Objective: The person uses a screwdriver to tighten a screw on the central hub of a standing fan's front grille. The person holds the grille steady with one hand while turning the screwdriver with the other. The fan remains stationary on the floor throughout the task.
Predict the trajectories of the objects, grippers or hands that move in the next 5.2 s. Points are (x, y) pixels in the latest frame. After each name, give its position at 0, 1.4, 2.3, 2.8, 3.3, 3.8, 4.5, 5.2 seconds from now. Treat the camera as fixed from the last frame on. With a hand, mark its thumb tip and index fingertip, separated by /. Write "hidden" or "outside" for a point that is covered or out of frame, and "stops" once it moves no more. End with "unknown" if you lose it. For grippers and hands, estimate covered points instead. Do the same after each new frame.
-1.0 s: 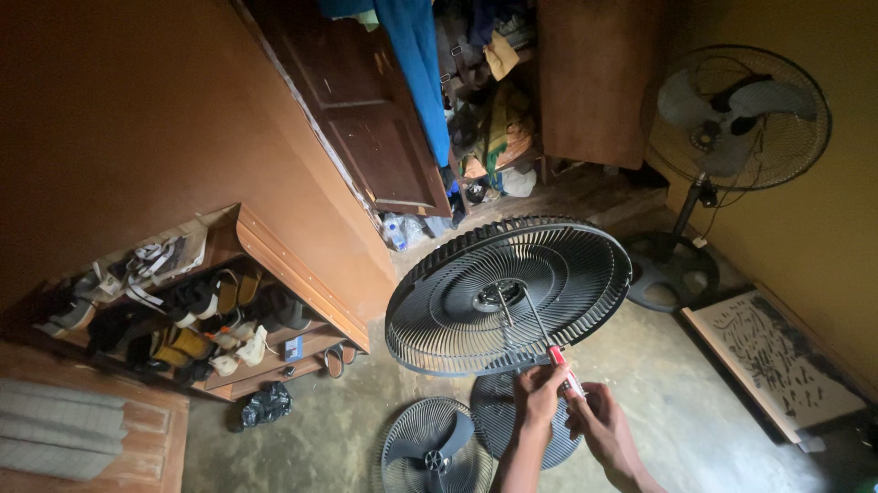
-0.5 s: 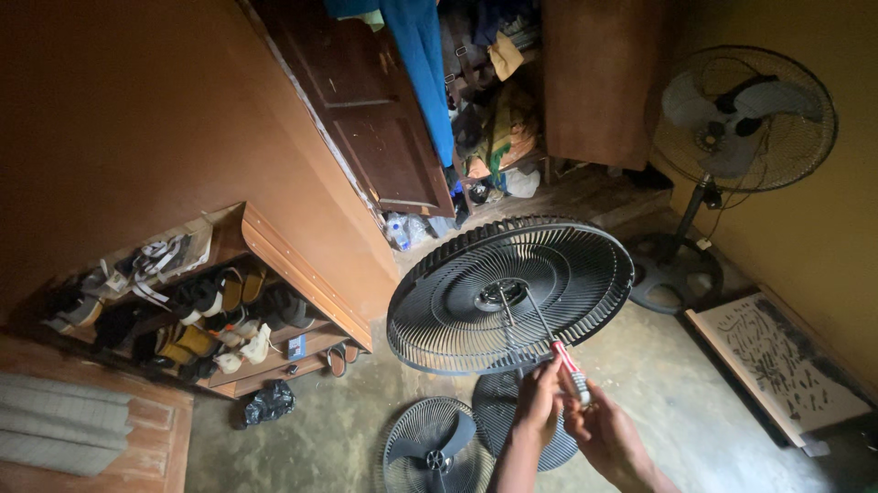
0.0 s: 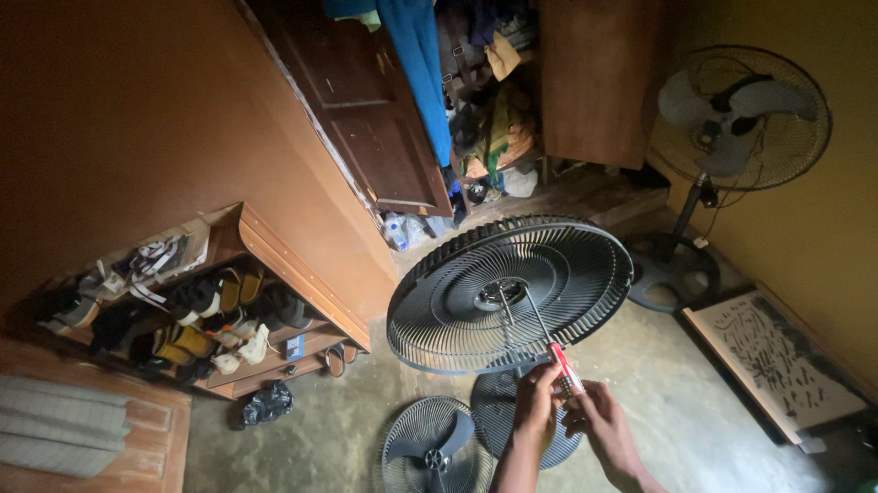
right hand: (583, 391)/(572, 386) (563, 395)/(575, 382) (578, 386)/(563, 394) (573, 387)/(563, 390) (577, 380)/(558, 385) (559, 397)/(555, 396) (569, 394)/(553, 395) (569, 384)/(559, 390)

